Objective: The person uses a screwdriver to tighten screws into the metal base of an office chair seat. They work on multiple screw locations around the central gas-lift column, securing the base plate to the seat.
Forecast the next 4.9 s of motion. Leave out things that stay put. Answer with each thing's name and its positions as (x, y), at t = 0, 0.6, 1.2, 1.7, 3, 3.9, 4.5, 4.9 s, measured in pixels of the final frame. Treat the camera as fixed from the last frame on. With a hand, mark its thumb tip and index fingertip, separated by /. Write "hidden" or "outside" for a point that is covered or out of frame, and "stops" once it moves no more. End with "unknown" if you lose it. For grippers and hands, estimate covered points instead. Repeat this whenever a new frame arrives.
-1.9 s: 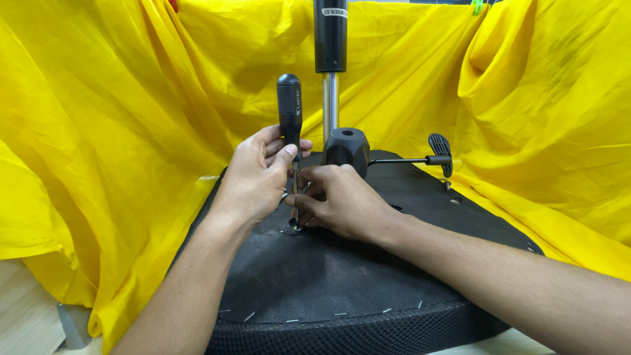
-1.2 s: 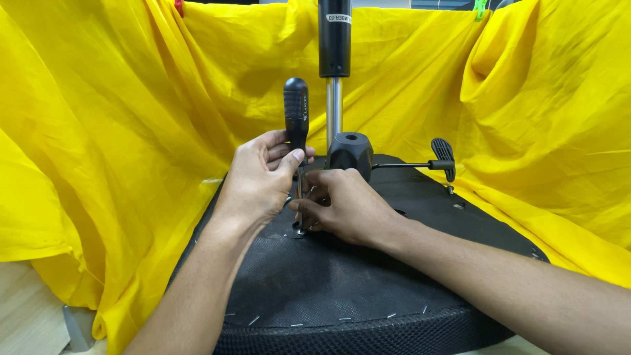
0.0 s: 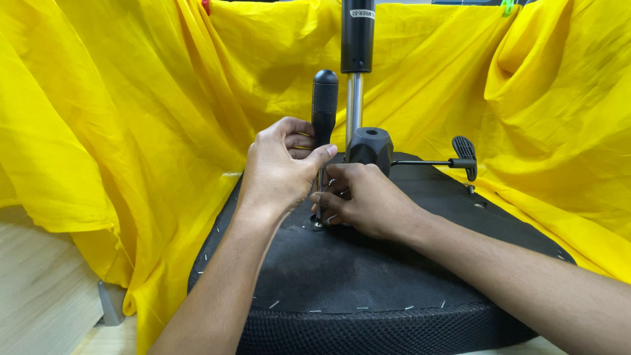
left hand: (333, 149)/(313, 134) (321, 148)/(328, 135) (325, 150)/(327, 134) (329, 151)/(324, 133) (326, 151)/(326, 137) (335, 159)/(302, 152) (324, 159)/(318, 136) (315, 152)/(323, 139)
right hand: (314, 197)/(319, 196) (310, 196)/(316, 191) (310, 201)/(318, 195) (312, 203)/(324, 200) (311, 204)/(323, 200) (336, 133)/(338, 123) (319, 145)/(333, 121) (316, 146)/(331, 126)

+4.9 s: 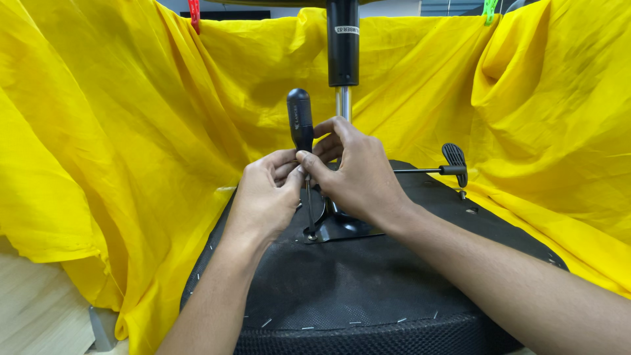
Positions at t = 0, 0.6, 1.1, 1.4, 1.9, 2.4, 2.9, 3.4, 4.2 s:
left hand: (304, 166)/(311, 152) (308, 168)/(310, 154) (314, 177)/(299, 166) (309, 175)/(309, 157) (313, 173)/(308, 158) (312, 172)/(302, 160) (315, 171)/(313, 151) (314, 170)/(304, 149) (314, 173)/(306, 154)
right hand: (305, 160)/(319, 139) (314, 154)/(324, 122) (303, 162)/(332, 118) (311, 156)/(323, 126) (305, 156)/(320, 117) (307, 159)/(321, 119) (308, 160)/(319, 119) (303, 160)/(313, 114) (300, 163)/(317, 119)

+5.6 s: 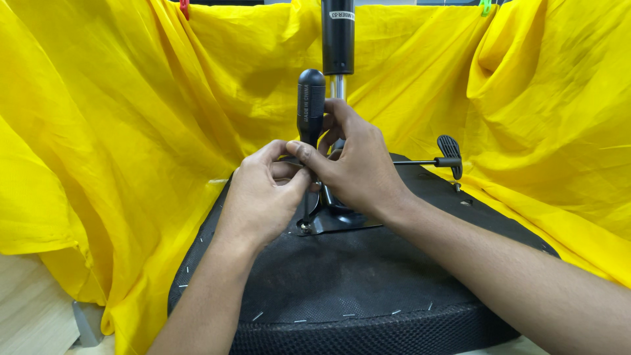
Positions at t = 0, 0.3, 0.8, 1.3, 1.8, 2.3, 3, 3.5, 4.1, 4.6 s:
black-handled screwdriver: (309, 135) (303, 133) (300, 133) (304, 131) (302, 128) (293, 131) stops
left hand: (308, 166)/(309, 157) (309, 162)/(314, 142) (303, 164)/(303, 144) (306, 178)/(303, 172) (303, 185)/(294, 177) (302, 167)/(303, 176) (300, 173)/(300, 172) (302, 181)/(296, 182) (306, 196)/(296, 192) (306, 194)/(308, 193)
right hand: (292, 151)/(317, 110) (294, 146)/(315, 100) (294, 146)/(312, 97) (297, 141)/(318, 87) (293, 145)/(315, 95) (285, 150)/(301, 106) (292, 145)/(303, 92) (290, 144)/(303, 104) (291, 137)/(309, 86) (286, 144)/(297, 107)

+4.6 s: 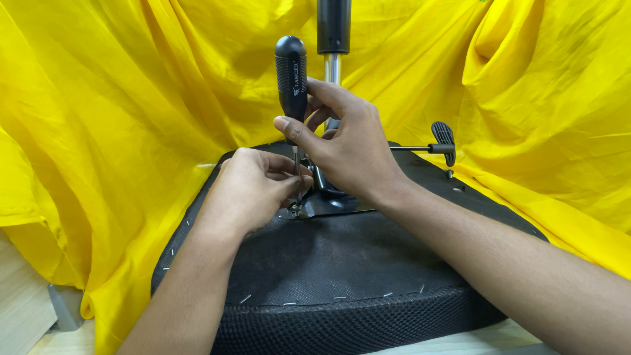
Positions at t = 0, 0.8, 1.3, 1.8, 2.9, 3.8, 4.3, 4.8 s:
black-handled screwdriver: (295, 111) (301, 113) (300, 115) (303, 114) (313, 113) (309, 112) (298, 111) (302, 111)
left hand: (303, 181)/(305, 180) (297, 173)/(308, 168) (303, 174)/(299, 173) (303, 173)/(303, 167) (309, 179)/(303, 170) (305, 178)/(301, 173) (299, 171)/(309, 168) (305, 173)/(305, 162)
right hand: (285, 128)/(297, 90) (298, 118)/(306, 79) (291, 134)/(310, 94) (294, 135)/(318, 87) (293, 124)/(314, 99) (289, 136)/(316, 116) (289, 128)/(306, 84) (298, 124)/(302, 76)

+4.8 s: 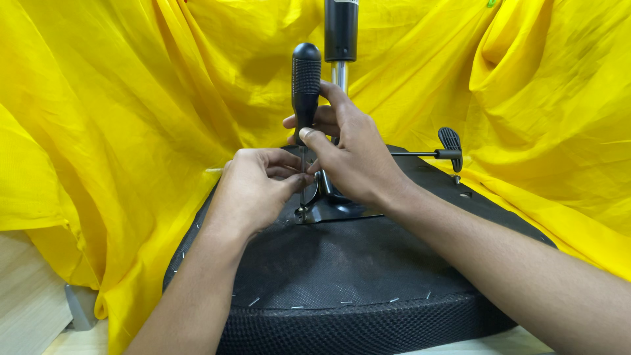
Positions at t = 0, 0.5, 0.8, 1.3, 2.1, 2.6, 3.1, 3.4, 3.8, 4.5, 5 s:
black-handled screwdriver: (305, 117) (301, 118) (303, 118) (313, 111) (316, 100) (326, 113) (331, 117) (338, 120) stops
small silver screw: (303, 211) (303, 211) (303, 211) (306, 212) (268, 159) (287, 185) stops
left hand: (308, 178)/(308, 168) (301, 175)/(306, 169) (309, 177)/(306, 175) (293, 219)/(310, 203) (275, 152)/(270, 163) (277, 184)/(281, 176) (278, 147)/(280, 139) (282, 158)/(283, 155) (287, 163)/(291, 163) (290, 163)/(284, 162) (283, 167)/(292, 161)
right hand: (301, 130)/(305, 84) (304, 129)/(314, 75) (295, 137)/(310, 85) (313, 126)/(321, 74) (310, 112)/(328, 63) (315, 120)/(356, 36) (325, 113)/(354, 44) (329, 115)/(347, 57) (331, 112)/(351, 58) (328, 110)/(351, 55) (328, 114)/(353, 63)

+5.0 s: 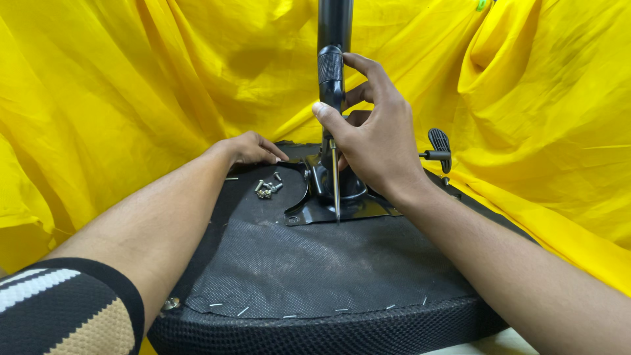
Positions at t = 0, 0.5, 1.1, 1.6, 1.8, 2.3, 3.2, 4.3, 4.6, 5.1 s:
black-handled screwdriver: (332, 117) (321, 128) (313, 139) (305, 143) (304, 142) (312, 146) (345, 107) (395, 122) stops
left hand: (276, 164)/(285, 158) (283, 159)/(283, 156) (289, 153)/(276, 152) (288, 150)/(267, 141) (289, 150)/(271, 144) (286, 153)/(273, 150) (279, 157)/(288, 153) (286, 155)/(280, 152) (288, 149)/(279, 154) (278, 153)/(273, 146)
right hand: (324, 111)/(350, 58) (310, 121)/(329, 67) (299, 134)/(311, 85) (293, 138)/(305, 90) (294, 136)/(307, 89) (301, 139)/(313, 98) (329, 117)/(324, 82) (395, 101)/(390, 110) (391, 105)/(388, 112) (394, 108)/(391, 110)

